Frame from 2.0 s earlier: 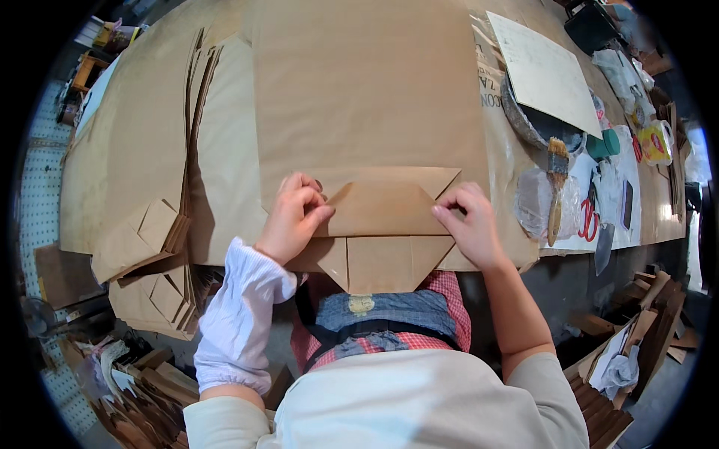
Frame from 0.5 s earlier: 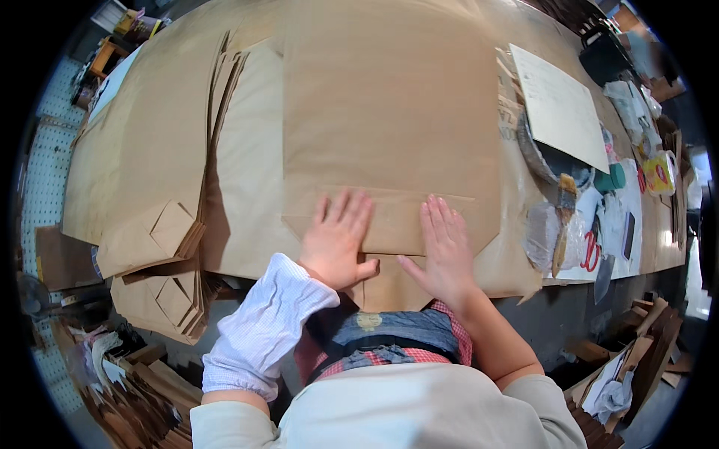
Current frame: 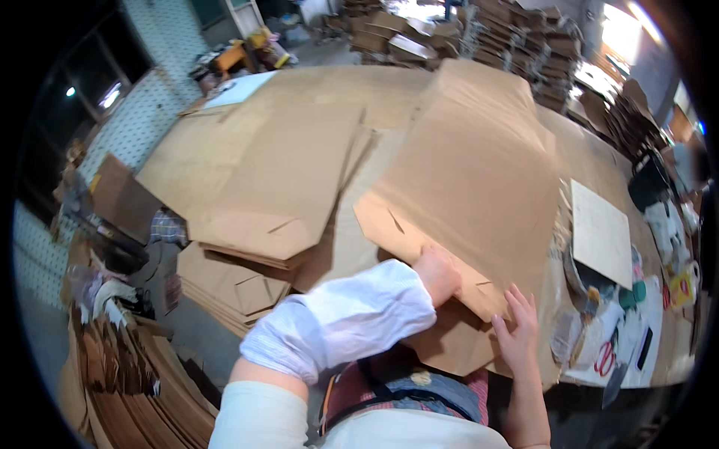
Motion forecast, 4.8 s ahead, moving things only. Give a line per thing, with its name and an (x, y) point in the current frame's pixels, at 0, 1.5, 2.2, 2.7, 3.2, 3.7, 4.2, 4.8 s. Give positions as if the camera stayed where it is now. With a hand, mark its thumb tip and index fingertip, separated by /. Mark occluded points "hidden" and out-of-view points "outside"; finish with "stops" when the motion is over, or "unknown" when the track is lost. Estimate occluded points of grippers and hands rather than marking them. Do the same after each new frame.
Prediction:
brown paper sack: (466, 180) (318, 170) stops
brown paper sack: (455, 342) (478, 225) (479, 223) (487, 222) (484, 224) (482, 228) (480, 228) (484, 215)
left hand: (442, 281)/(438, 274) (404, 268)/(404, 265) (416, 318)/(415, 264) (442, 278)/(436, 255) (446, 252)/(448, 246) (458, 260)/(464, 251) (405, 295)/(418, 274) (424, 301)/(430, 284)
right hand: (494, 317)/(506, 292) (516, 302)/(514, 297) (480, 326)/(503, 291) (507, 298)/(514, 286) (434, 298)/(442, 302) (479, 340)/(493, 325) (510, 330)/(506, 301) (495, 312)/(501, 309)

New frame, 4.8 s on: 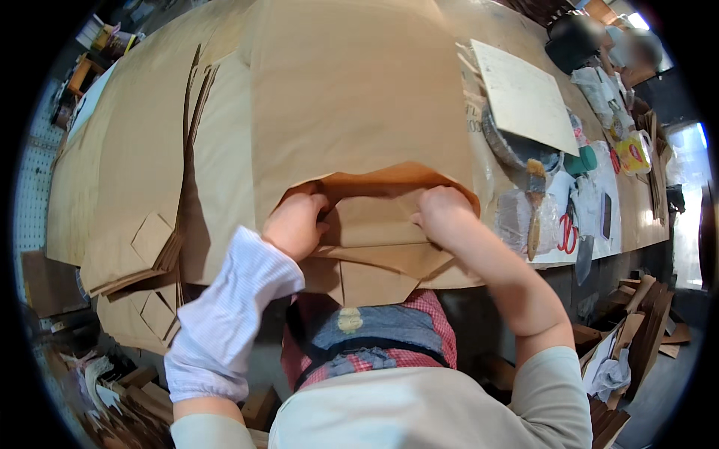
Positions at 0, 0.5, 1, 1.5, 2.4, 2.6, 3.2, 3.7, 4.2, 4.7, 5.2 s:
brown paper sack: (359, 107) (367, 100) (358, 103) (368, 96) (355, 122) (356, 122) (355, 119) (356, 120) (358, 110) stops
wooden-handled glue brush: (536, 201) (546, 205) (557, 166) (584, 163) (451, 224) (479, 231) (464, 205) (375, 230) (491, 164) (415, 167) (401, 168)
left hand: (323, 234)/(323, 211) (333, 269)/(336, 218) (319, 272)/(314, 228) (337, 284)/(326, 187) (346, 267)/(336, 189) (338, 266)/(330, 209) (329, 236)/(322, 229) (330, 200)/(323, 201) (331, 207)/(336, 205) (305, 207)/(292, 174) (341, 240)/(329, 193)
right hand: (417, 218)/(423, 212) (544, 225)/(544, 207) (557, 167)/(557, 161) (596, 159)/(588, 159) (442, 219)/(444, 218) (469, 228)/(468, 228) (459, 205)/(454, 195) (370, 224)/(370, 227) (501, 187)/(484, 171) (445, 170)/(422, 157) (426, 164)/(405, 155)

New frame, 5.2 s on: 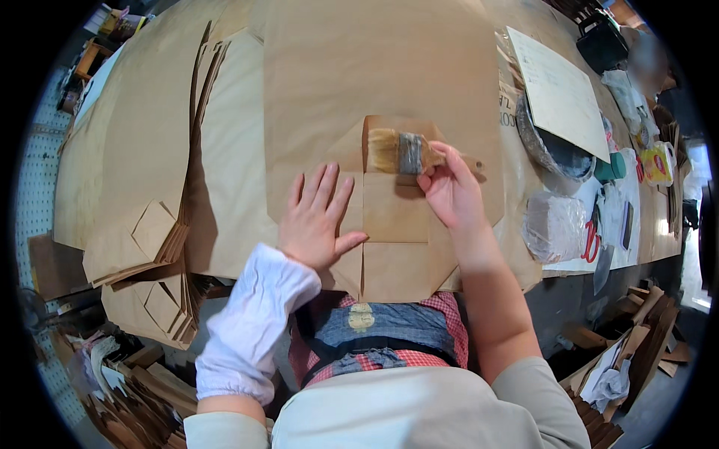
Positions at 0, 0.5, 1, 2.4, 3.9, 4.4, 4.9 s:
brown paper sack: (380, 95) (384, 98) (384, 96) (386, 92) (387, 75) (391, 91) (389, 94)
wooden-handled glue brush: (427, 157) (464, 275) (423, 308) (475, 159) (567, 210) stops
left hand: (358, 231)/(347, 180) (354, 219)/(355, 171) (354, 201)/(359, 169) (351, 200)/(364, 178) (321, 168)/(327, 148) (330, 238)/(352, 209) (327, 277)/(342, 254)
right hand: (455, 155)/(433, 144) (463, 294)/(458, 276) (421, 301)/(417, 294) (465, 153)/(464, 152) (457, 181)/(455, 166) (466, 245)/(440, 218) (450, 270)/(447, 256)

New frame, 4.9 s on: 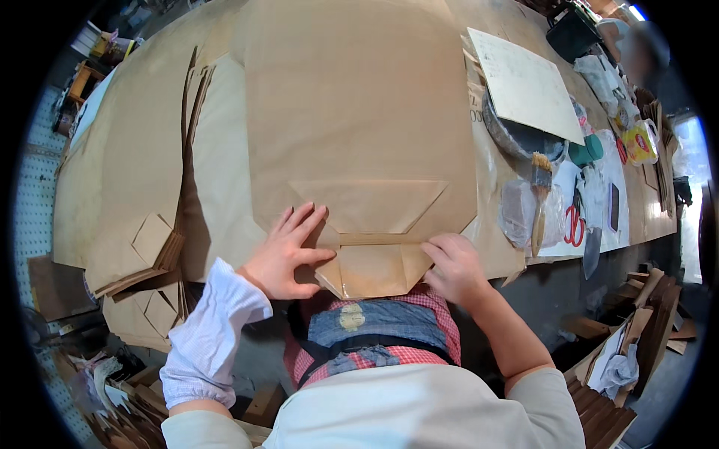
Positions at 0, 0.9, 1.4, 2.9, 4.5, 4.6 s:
brown paper sack: (357, 103) (356, 106) (354, 94) (145, 144) stops
brown paper sack: hidden (371, 272) (371, 272) (354, 105) (352, 104) (349, 99)
left hand: (313, 277)/(326, 254) (344, 219)/(326, 200) (383, 226)/(379, 188) (308, 183)/(304, 167) (314, 168)/(326, 156) (317, 161)/(327, 150)
right hand: (432, 264)/(427, 251) (399, 217)/(415, 196) (406, 223)/(426, 175) (428, 181)/(432, 166) (323, 208)/(336, 208) (320, 212)/(335, 214)

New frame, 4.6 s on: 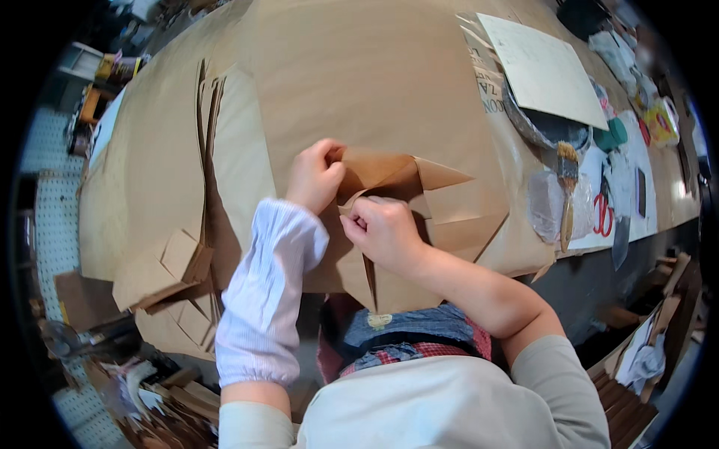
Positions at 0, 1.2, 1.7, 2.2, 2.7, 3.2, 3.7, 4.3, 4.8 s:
wooden-handled glue brush: (567, 187) (567, 187) (567, 187) (574, 203) (587, 144) (592, 152) (384, 239) (437, 232) (486, 191)
left hand: (336, 166)/(346, 154) (324, 226)/(330, 202) (342, 234)/(345, 219) (357, 268)/(355, 217) (339, 282)/(332, 230) (362, 275)/(339, 181) (368, 279)/(347, 185) (355, 265)/(330, 243) (350, 232)/(343, 228)
right hand: (344, 219)/(358, 220) (474, 214)/(457, 187) (446, 217)/(456, 215) (572, 227)/(567, 209) (586, 147)/(584, 140) (614, 151)/(602, 145) (380, 232)/(380, 236) (447, 240)/(439, 225) (489, 190)/(486, 185)

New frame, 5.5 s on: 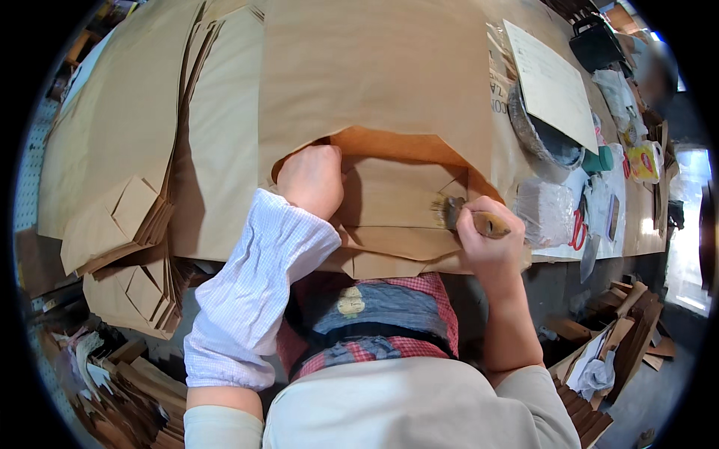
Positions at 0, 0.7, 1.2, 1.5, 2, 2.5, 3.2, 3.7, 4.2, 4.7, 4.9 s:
brown paper sack: (374, 79) (376, 77) (376, 77) (389, 66) (385, 71) (380, 71) (384, 79) (385, 74) (377, 63) (393, 59) (383, 64)
wooden-handled glue brush: (470, 217) (435, 139) (419, 141) (416, 215) (425, 290) (393, 251) (425, 291) (459, 127) (367, 123) (563, 194) (555, 192)
left hand: (340, 176)/(329, 174) (281, 159)/(254, 126) (350, 224)/(339, 163) (351, 187)/(352, 141) (344, 181)/(347, 136) (344, 164)/(349, 143) (336, 163)/(344, 146) (337, 182)/(356, 158) (340, 187)/(332, 171) (336, 187)/(335, 169) (318, 169)/(323, 145)
right hand: (463, 210)/(465, 211) (466, 148)/(443, 128) (448, 140)/(427, 129) (434, 207)/(422, 197) (420, 301)/(417, 288) (390, 240)/(388, 242) (420, 297)/(418, 287) (448, 123)/(447, 123) (358, 120)/(361, 115) (561, 212)/(561, 190) (519, 215)/(520, 191)

